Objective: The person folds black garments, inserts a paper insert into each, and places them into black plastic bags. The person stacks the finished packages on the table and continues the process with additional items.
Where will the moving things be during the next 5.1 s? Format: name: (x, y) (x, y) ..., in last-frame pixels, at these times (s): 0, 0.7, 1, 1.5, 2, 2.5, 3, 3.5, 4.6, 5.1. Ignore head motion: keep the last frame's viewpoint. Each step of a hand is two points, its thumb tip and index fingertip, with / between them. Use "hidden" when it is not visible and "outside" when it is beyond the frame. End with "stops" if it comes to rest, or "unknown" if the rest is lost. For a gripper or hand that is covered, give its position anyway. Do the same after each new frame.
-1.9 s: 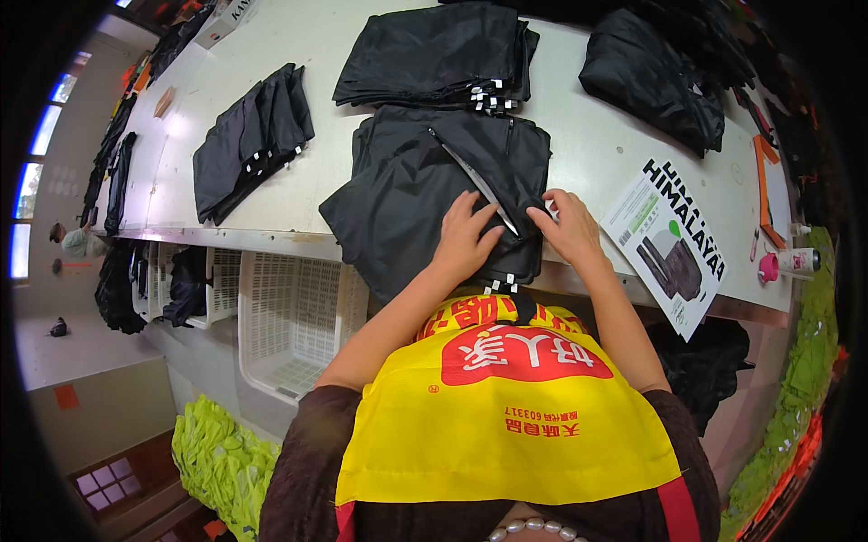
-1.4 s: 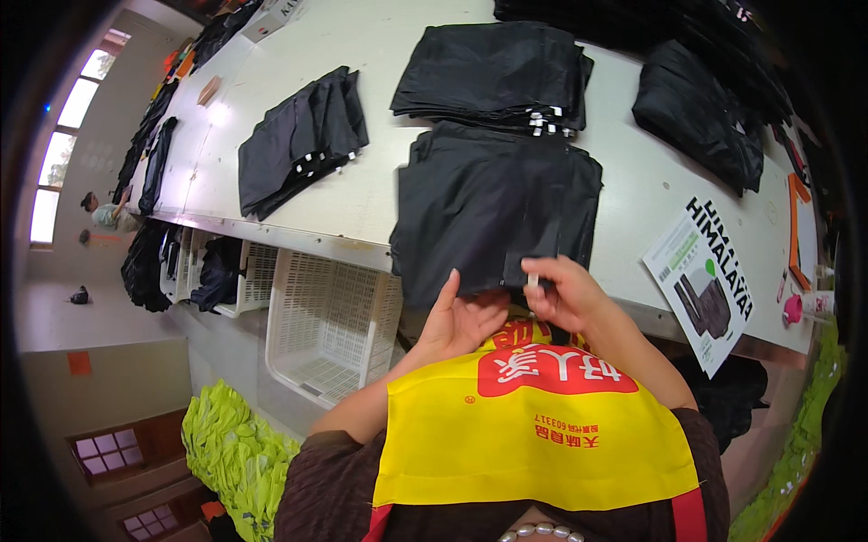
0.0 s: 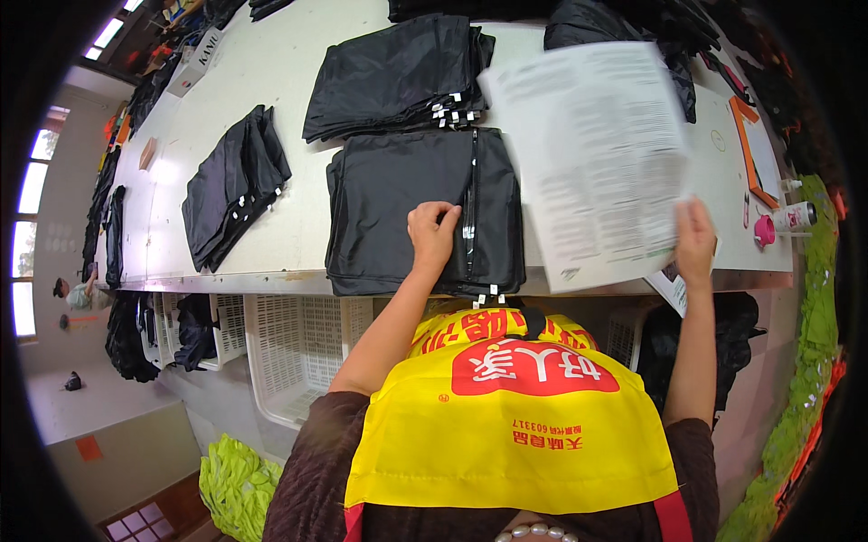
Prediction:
black zippered fabric bag: (426, 206) (422, 208) (422, 211) (421, 209) (427, 213) (432, 211) (249, 180) (217, 192) stops
black zippered fabric bag: hidden hidden hidden hidden hidden hidden (432, 211) (432, 211) (425, 213) (412, 214)
printed Himalaya paper insert: (594, 165) (501, 243) (499, 236) (483, 212) (481, 183) (398, 188) (315, 198) hidden hidden hidden
printed Himalaya paper insert: hidden (660, 227) (660, 227) (660, 227) (660, 227) (660, 227) (660, 227) (662, 224) (588, 179) (544, 245)
left hand: (457, 211)/(451, 212) (469, 224)/(466, 222) (467, 227)/(463, 227) (478, 227)/(475, 197) (485, 245)/(484, 212) (410, 282)/(431, 317) (244, 237)/(232, 225) (299, 189)/(294, 184) (438, 193)/(436, 195) (449, 196)/(445, 195)
right hand: (680, 207)/(675, 199) (504, 181)/(505, 180) (527, 171)/(526, 180) (486, 220)/(471, 206) (523, 221)/(523, 202) (508, 208)/(504, 205) (605, 253)/(618, 219) (678, 300)/(679, 278) (687, 200)/(682, 194) (600, 193)/(598, 195)

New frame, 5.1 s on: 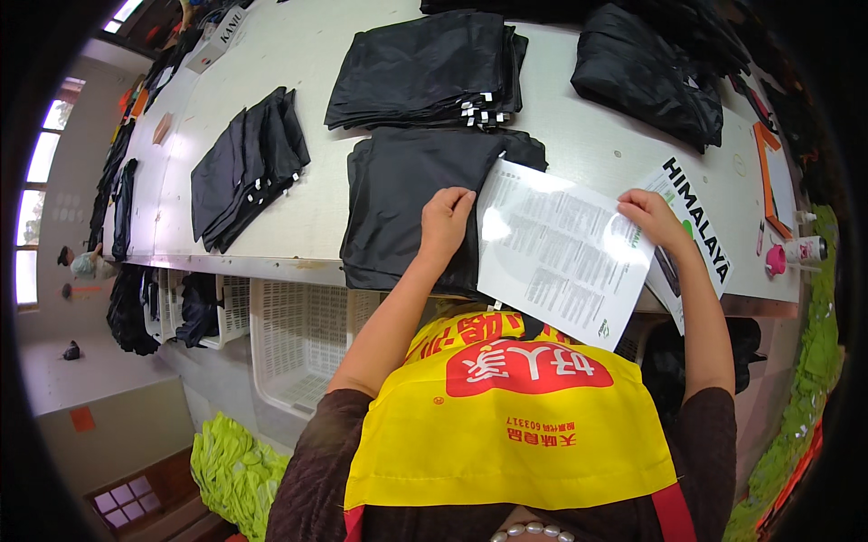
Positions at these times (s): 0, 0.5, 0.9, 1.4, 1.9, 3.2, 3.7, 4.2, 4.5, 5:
black zippered fabric bag: (431, 211) (441, 210) (444, 208) (440, 209) (444, 209) (208, 181) (216, 180) stops
printed Himalaya paper insert: (563, 255) (514, 236) (511, 214) (500, 206) (500, 162) hidden hidden hidden hidden hidden
printed Himalaya paper insert: (689, 230) (689, 230) (689, 230) (689, 230) (689, 230) (689, 230) (671, 235) (678, 142) (571, 206) (522, 236)
left hand: (470, 197)/(467, 195) (483, 205)/(481, 202) (483, 207)/(484, 203) (506, 231)/(508, 201) (498, 182)/(501, 162) (213, 225)/(214, 218) (427, 190)/(417, 180) (473, 207)/(467, 203) (461, 198)/(457, 197) (479, 210)/(478, 208)
right hand: (622, 207)/(619, 209) (512, 158)/(514, 157) (518, 199)/(514, 202) (541, 218)/(535, 213) (512, 214)/(527, 221) (648, 273)/(665, 242) (683, 307)/(683, 293) (748, 252)/(749, 239) (650, 215)/(649, 214) (532, 176)/(532, 176)

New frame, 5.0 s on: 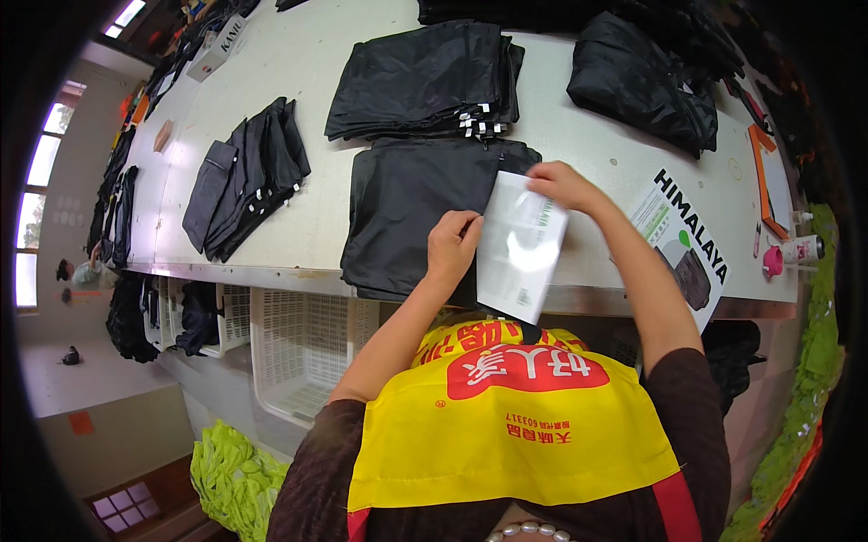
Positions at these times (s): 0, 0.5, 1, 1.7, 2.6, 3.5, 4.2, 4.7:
black zippered fabric bag: (434, 221) (439, 225) (435, 222) (438, 222) (384, 252) (223, 179) stops
black zippered fabric bag: hidden hidden hidden hidden (432, 195) (432, 195) (468, 212) (460, 221)
printed Himalaya paper insert: (519, 247) (495, 239) (482, 212) (489, 178) hidden hidden hidden hidden
printed Himalaya paper insert: (681, 251) (681, 251) (681, 251) (681, 251) (681, 251) (673, 247) (677, 245) (631, 181)
left hand: (478, 221)/(477, 218) (472, 219)/(471, 217) (479, 221)/(479, 194) (484, 225)/(491, 200) (382, 301)/(380, 273) (417, 198)/(408, 187) (474, 217)/(467, 211) (458, 210)/(459, 212)
right hand: (530, 186)/(530, 186) (509, 213)/(510, 217) (498, 222)/(486, 216) (511, 216)/(533, 195) (544, 201)/(544, 197) (677, 326)/(689, 294) (685, 304)/(688, 305) (717, 227)/(713, 219)

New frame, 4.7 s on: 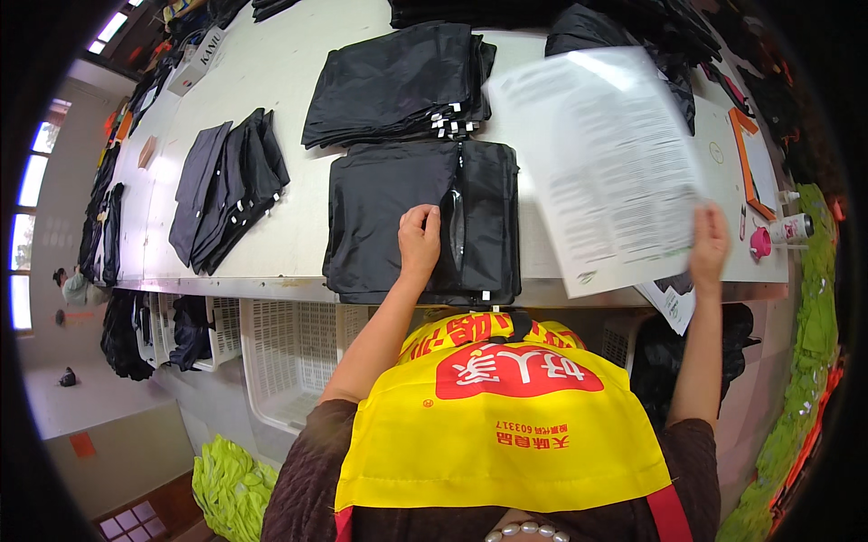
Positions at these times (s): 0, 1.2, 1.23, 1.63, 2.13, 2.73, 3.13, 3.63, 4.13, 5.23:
black zippered fabric bag: (423, 220) (372, 224) (371, 223) (389, 224) (392, 225) (401, 230) (403, 227) (399, 231) (231, 188) (205, 195)
printed Himalaya paper insert: (604, 169) (508, 245) (500, 246) (468, 237) (459, 209) (451, 193) hidden hidden hidden hidden
printed Himalaya paper insert: hidden (640, 235) (640, 235) (640, 235) (640, 235) (640, 235) (640, 235) (640, 235) (640, 235) (673, 147)
left hand: (435, 210)/(435, 212) (435, 230)/(433, 229) (438, 231)/(435, 230) (435, 227)/(433, 225) (441, 221)/(442, 209) (466, 233)/(462, 204) (470, 224)/(466, 200) (402, 296)/(421, 315) (228, 233)/(230, 231) (448, 221)/(442, 217)
right hand: (698, 210)/(694, 203) (530, 188)/(531, 187) (516, 186)/(518, 186) (479, 158)/(485, 152) (471, 189)/(460, 182) (490, 190)/(494, 191) (465, 193)/(472, 187) (462, 226)/(462, 221) (597, 265)/(610, 234) (730, 247)/(730, 235)

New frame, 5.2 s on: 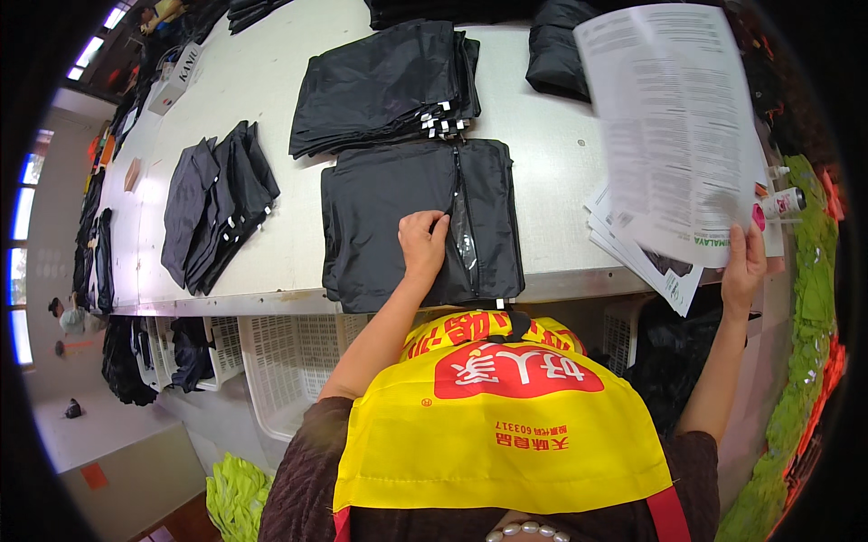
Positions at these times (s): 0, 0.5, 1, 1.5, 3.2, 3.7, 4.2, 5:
black zippered fabric bag: (423, 221) (410, 228) (421, 223) (415, 231) (405, 246) (162, 219) (196, 212) (196, 212)
printed Himalaya paper insert: (671, 135) (546, 247) (479, 237) (464, 226) (395, 252) hidden hidden hidden
printed Himalaya paper insert: hidden (642, 221) (642, 221) (642, 221) (642, 221) (642, 221) (647, 217) (687, 139)
left hand: (445, 220)/(440, 217) (445, 220)/(440, 216) (453, 224)/(449, 219) (449, 224)/(447, 213) (375, 294)/(389, 286) (159, 243)/(163, 240) (466, 232)/(454, 212) (446, 222)/(437, 217)
right hand: (729, 229)/(728, 218) (617, 221)/(610, 220) (475, 167)/(478, 165) (483, 201)/(474, 208) (431, 291)/(428, 307) (641, 281)/(661, 240) (673, 288)/(677, 286) (733, 238)/(735, 221)

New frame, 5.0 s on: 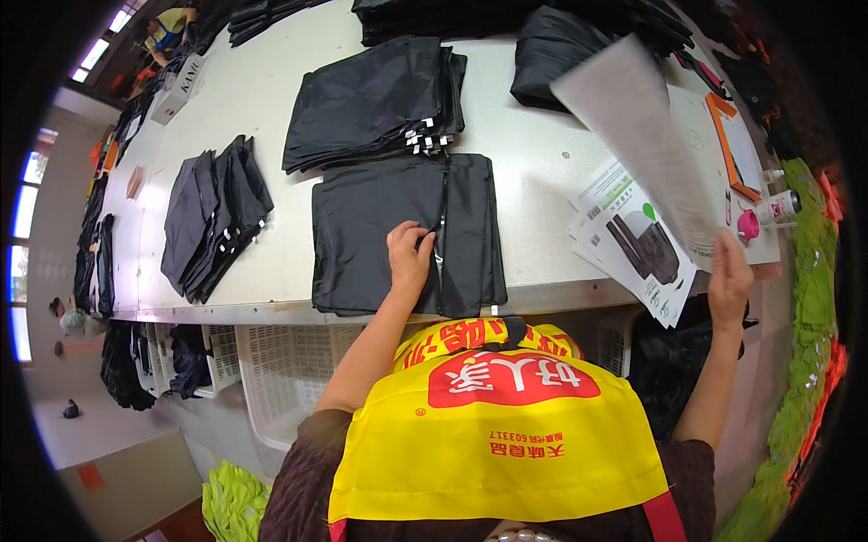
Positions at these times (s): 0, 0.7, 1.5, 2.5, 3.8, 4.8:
black zippered fabric bag: (407, 234) (389, 240) (384, 240) (388, 243) (362, 248) (134, 234)
printed Himalaya paper insert: (644, 142) (521, 255) (462, 250) (427, 237) (407, 256) (161, 239)
left hand: (431, 236)/(423, 232) (432, 231)/(429, 231) (432, 239)/(428, 238) (441, 235)/(438, 209) (376, 273)/(398, 268) (149, 257)/(152, 255)
right hand: (719, 244)/(721, 227) (590, 217)/(585, 215) (488, 176)/(490, 171) (453, 221)/(464, 218) (426, 257)/(435, 232) (604, 267)/(618, 231)

